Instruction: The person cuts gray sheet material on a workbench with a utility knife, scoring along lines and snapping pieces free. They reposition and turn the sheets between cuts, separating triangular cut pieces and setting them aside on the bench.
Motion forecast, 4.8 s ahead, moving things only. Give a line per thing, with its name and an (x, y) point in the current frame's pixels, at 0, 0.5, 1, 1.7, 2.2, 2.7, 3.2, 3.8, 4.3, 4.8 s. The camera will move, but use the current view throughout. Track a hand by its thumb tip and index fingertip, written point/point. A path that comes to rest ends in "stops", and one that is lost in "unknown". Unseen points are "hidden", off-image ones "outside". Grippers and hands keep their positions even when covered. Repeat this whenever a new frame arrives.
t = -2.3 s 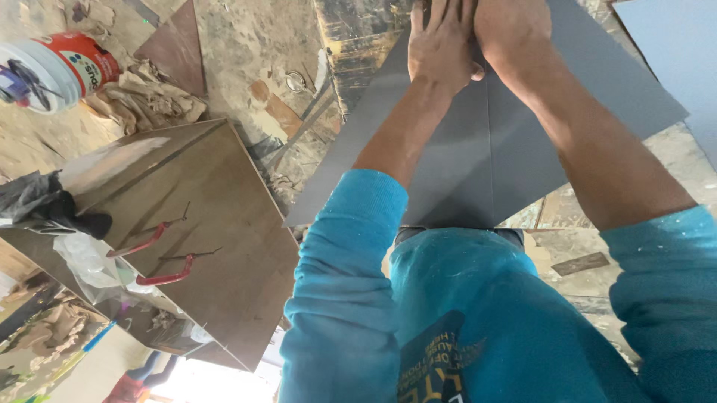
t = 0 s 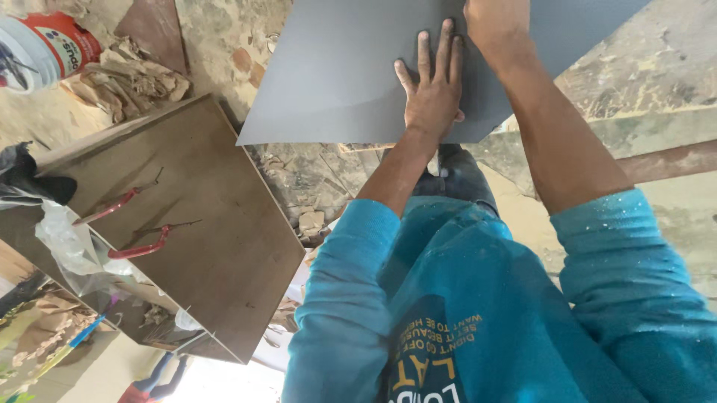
red utility knife: hidden hidden hidden (503, 191) (528, 118) (538, 72) (470, 92) (611, 288) (507, 88) (620, 128)
gray triangular laminate piece: (364, 73) (364, 73) (362, 76) (345, 83) (344, 70) (345, 61) (335, 58) (391, 14) (295, 121) outside
gray triangular laminate piece: (566, 34) (566, 34) (566, 34) (566, 34) (489, 71) (494, 45) (442, 9) (695, 211) (397, 2) outside
left hand: (460, 120)/(456, 37) (461, 121)/(456, 38) (458, 121)/(454, 43) (453, 113)/(446, 44) (451, 109)/(456, 37) (447, 104)/(460, 24) (453, 105)/(467, 25) (339, 36)/(303, 9) (285, 62)/(288, 69) (279, 47)/(278, 42)

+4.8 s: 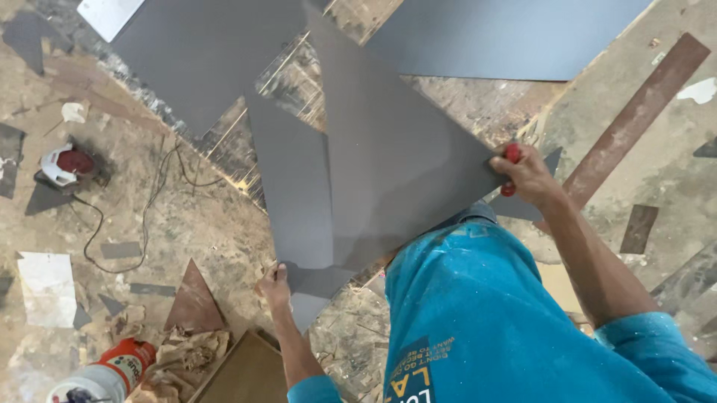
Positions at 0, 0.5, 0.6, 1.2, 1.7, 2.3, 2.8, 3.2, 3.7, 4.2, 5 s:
red utility knife: (511, 166) (578, 97) (580, 97) (579, 100) (577, 108) (567, 118) (569, 115) (566, 115) (565, 115) (552, 118) (547, 128)
gray triangular laminate piece: (294, 207) (305, 219) (307, 219) (313, 225) stops
gray triangular laminate piece: (392, 151) (490, 38) (490, 46) (471, 27) (493, 31) (487, 39) (483, 43) (483, 29) (485, 28) (464, 39) (454, 53)
left hand: (281, 264)/(279, 261) (349, 168)/(340, 164) (371, 156)/(362, 152) (345, 71)/(316, 78) (335, 76)/(334, 72) (330, 88)/(328, 71) (327, 84)/(332, 74) (334, 82)/(329, 74) (331, 79)/(325, 78) (321, 79)/(321, 82) (339, 109)/(320, 99)
right hand: (493, 162)/(494, 162) (563, 80)/(563, 74) (564, 87)/(561, 77) (561, 83)/(561, 81) (572, 80)/(580, 79) (563, 95)/(571, 97) (565, 95)/(566, 98) (562, 93)/(569, 97) (556, 96)/(564, 96) (551, 96)/(553, 97) (543, 110)/(550, 111)

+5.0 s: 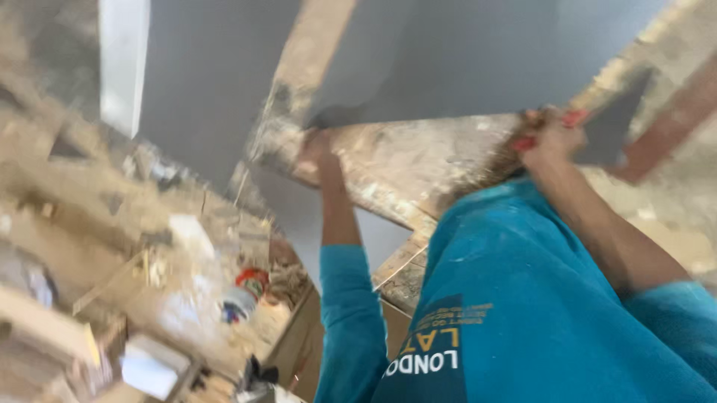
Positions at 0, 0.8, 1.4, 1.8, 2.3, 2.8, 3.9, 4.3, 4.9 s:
red utility knife: (551, 130) (573, 112) (573, 109) (561, 121) (557, 124) (557, 121) (561, 119) (555, 117) (542, 123)
gray triangular laminate piece: (431, 58) (451, 44) (453, 36) (460, 37) (445, 29) (450, 27) (468, 42) (464, 19) (481, 6)
left hand: (325, 140)/(308, 129) (318, 113)/(301, 116) (315, 111)/(297, 104) (319, 113)/(303, 106) (318, 120)/(304, 111) (309, 121)/(303, 111) (306, 127)/(305, 106) (301, 124)/(301, 108) outside
right hand: (548, 106)/(557, 108) (569, 92)/(574, 91) (567, 88)/(568, 89) (558, 94)/(569, 96) (558, 96)/(560, 99) (556, 95)/(561, 99) (557, 99)/(567, 97) (553, 94)/(563, 93) (542, 99)/(551, 100)

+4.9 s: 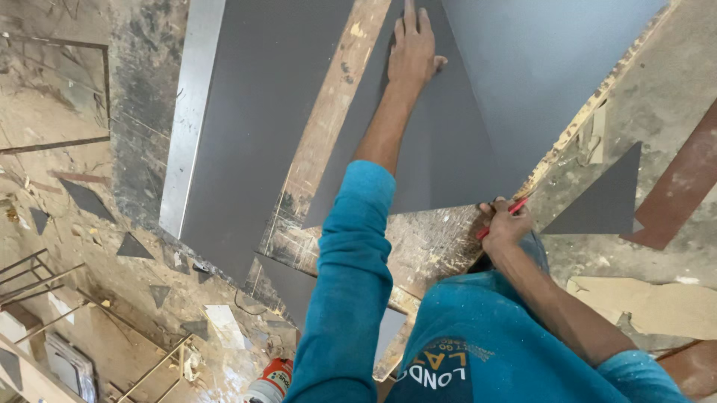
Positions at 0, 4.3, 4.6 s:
red utility knife: (503, 217) (513, 208) (521, 200)
gray triangular laminate piece: (426, 140) (405, 212) (405, 212)
left hand: (448, 61)/(422, 1) (489, 187)/(468, 144) (494, 186)/(468, 128)
right hand: (499, 197)/(506, 199) (515, 223)/(524, 223) (516, 210)/(526, 210)

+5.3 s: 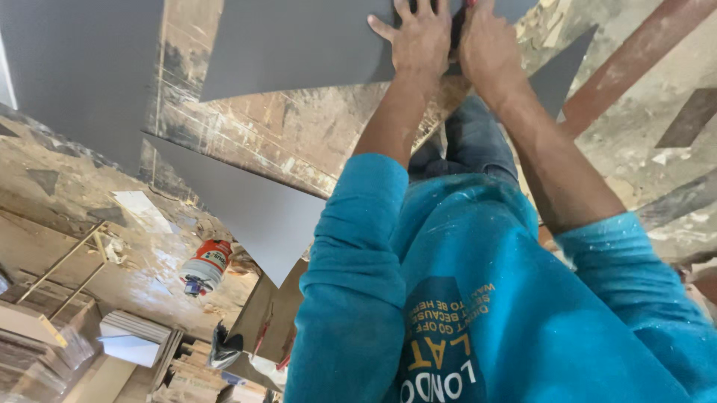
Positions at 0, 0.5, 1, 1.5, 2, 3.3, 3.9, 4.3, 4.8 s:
red utility knife: (469, 6) (482, 79) (477, 92) (445, 65) (442, 22) hidden (480, 8) outside outside
gray triangular laminate piece: (314, 39) (314, 39) (314, 39) (314, 39) outside (582, 54) (250, 174) outside hidden
gray triangular laminate piece: hidden hidden hidden hidden hidden outside (241, 168) (263, 161) (257, 184)
left hand: (436, 49)/outside (450, 52)/outside (451, 57)/(438, 38) (438, 44)/outside outside outside (219, 140)/(212, 121) (264, 212)/(252, 216) outside
right hand: (467, 40)/(474, 32) (475, 92)/(485, 92) (472, 103)/(483, 104) (452, 78)/(453, 51) (453, 44)/outside (468, 11)/outside (454, 9)/outside outside unknown

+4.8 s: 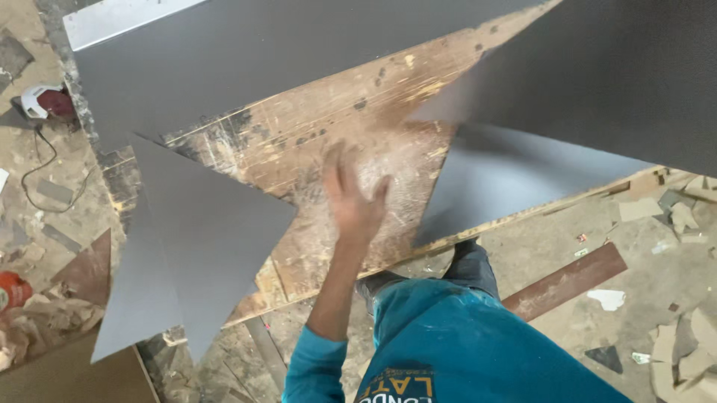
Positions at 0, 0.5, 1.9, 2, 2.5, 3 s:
red utility knife: (507, 173) (549, 135) (616, 174) (619, 174) (634, 177) (628, 180)
gray triangular laminate piece: (605, 84) (581, 136) (514, 134) (512, 134) (508, 144) (518, 139)
left hand: (389, 178)/(353, 148) (450, 210)/(412, 198) (403, 232)/(403, 227) (400, 229)/(398, 224) (392, 228)/(386, 226) (391, 241)/(386, 235)
right hand: (613, 71)/(618, 61) (555, 135)/(546, 117) (591, 165)/(592, 172) (594, 167)/(593, 172) (603, 171)/(609, 169) (603, 166)/(611, 169)

